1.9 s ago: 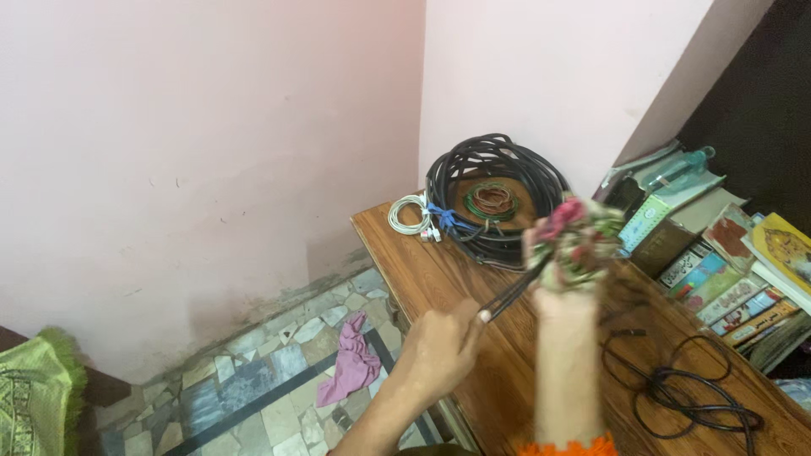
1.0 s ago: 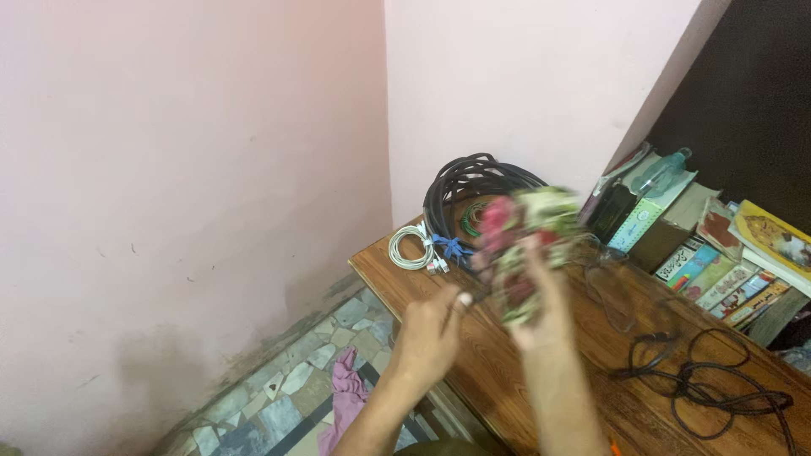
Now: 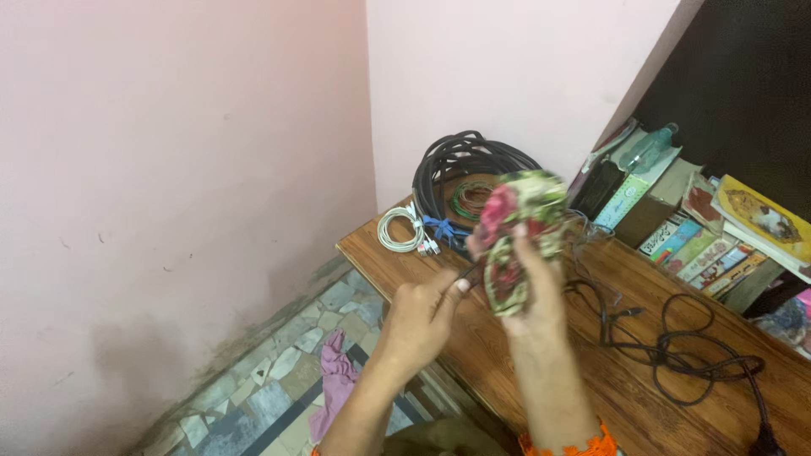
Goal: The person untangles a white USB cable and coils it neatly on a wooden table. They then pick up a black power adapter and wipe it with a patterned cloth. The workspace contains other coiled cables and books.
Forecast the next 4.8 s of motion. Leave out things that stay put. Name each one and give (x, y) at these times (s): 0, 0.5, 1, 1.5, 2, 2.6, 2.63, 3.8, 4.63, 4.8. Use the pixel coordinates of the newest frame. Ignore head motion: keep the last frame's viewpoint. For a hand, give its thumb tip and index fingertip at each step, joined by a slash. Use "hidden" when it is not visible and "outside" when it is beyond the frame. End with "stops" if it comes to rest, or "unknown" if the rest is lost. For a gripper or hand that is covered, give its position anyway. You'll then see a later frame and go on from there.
floral patterned cloth: (520, 234) (671, 222) (785, 292) (715, 334) (742, 308) (779, 312) (769, 312) (752, 339) outside outside
black power adapter with cable: (473, 275) (582, 303) (704, 330) (678, 383) (677, 372) (688, 384) (688, 384) (682, 397) (651, 399) (635, 394)
left hand: (461, 284)/(457, 294) (561, 321)/(561, 342) (714, 339)/(708, 341) (691, 389)/(686, 381) (673, 388)/(670, 404) (691, 407)/(685, 423) (695, 405)/(688, 421) (661, 383)/(660, 415) (556, 356)/(570, 376) (541, 355)/(557, 375)
right hand: (513, 237)/(517, 198) (674, 226)/(665, 205) (790, 301)/(751, 259) (743, 345)/(699, 309) (737, 315)/(706, 290) (775, 315)/(759, 288) (767, 316)/(752, 288) (794, 350)/(731, 313) outside outside

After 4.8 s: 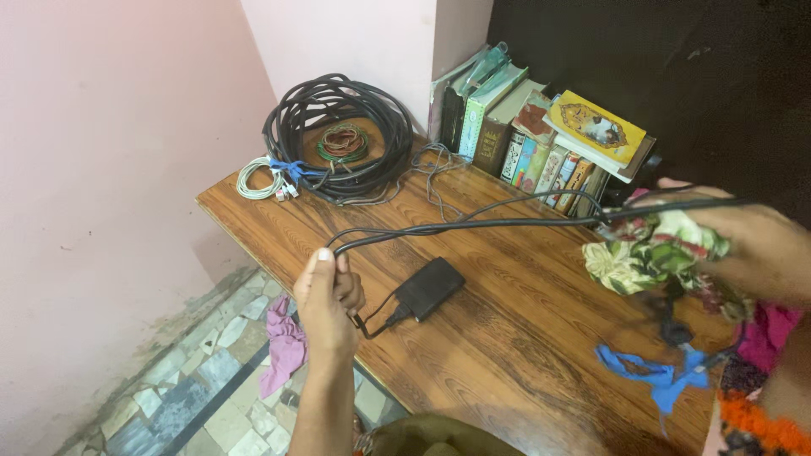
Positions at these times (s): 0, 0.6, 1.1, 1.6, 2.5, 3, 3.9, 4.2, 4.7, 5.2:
floral patterned cloth: (656, 253) (538, 200) (463, 277) (457, 249) (512, 230) (560, 221) (589, 219) (515, 229) (581, 226) (488, 276)
black power adapter with cable: (427, 285) (429, 287) (443, 236) (455, 227) (453, 269) (473, 275) (464, 279) (449, 261) (461, 268) (482, 234)
left hand: (321, 252)/(342, 270) (320, 262)/(341, 277) (430, 256)/(438, 256) (443, 286)/(450, 279) (473, 285)/(462, 299) (476, 292)/(470, 316) (493, 304)/(486, 336) (485, 274)/(497, 300) (455, 268)/(472, 277) (467, 245)/(472, 266)
right hand: (676, 268)/(644, 236) (516, 202)/(499, 195) (466, 251)/(446, 258) (459, 268)/(448, 252) (502, 238)/(506, 214) (539, 225)/(539, 200) (587, 208)/(579, 193) (507, 250)/(489, 224) (574, 227)/(564, 207) (490, 297)/(469, 280)

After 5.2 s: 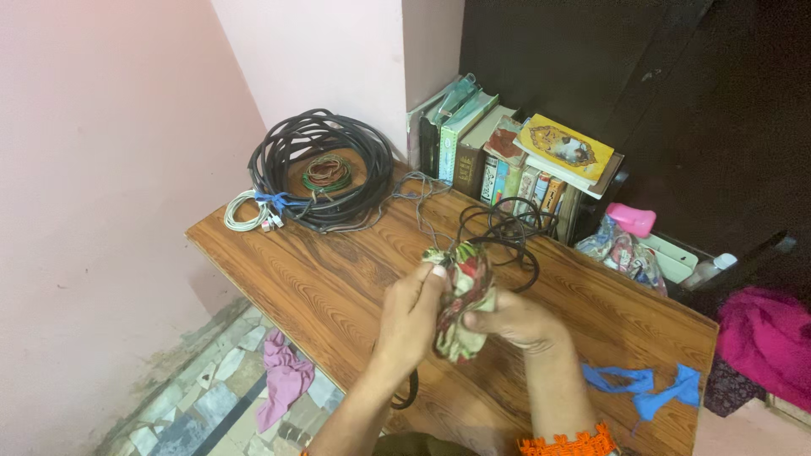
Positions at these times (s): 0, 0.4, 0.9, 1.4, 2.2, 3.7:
floral patterned cloth: (464, 298) (464, 259) (575, 243) (529, 243) (499, 243) (536, 246)
black power adapter with cable: (454, 257) (452, 255) (468, 306) (418, 299) (407, 300) (406, 302)
left hand: (436, 270)/(444, 290) (445, 288)/(452, 275) (456, 319)/(443, 339) (487, 301)/(478, 304) (473, 287)/(463, 277) (484, 283)/(472, 270)
right hand: (466, 319)/(447, 303) (473, 271)/(460, 252) (584, 229)/(576, 219) (517, 241)/(521, 226) (486, 256)/(487, 239) (516, 251)/(520, 228)

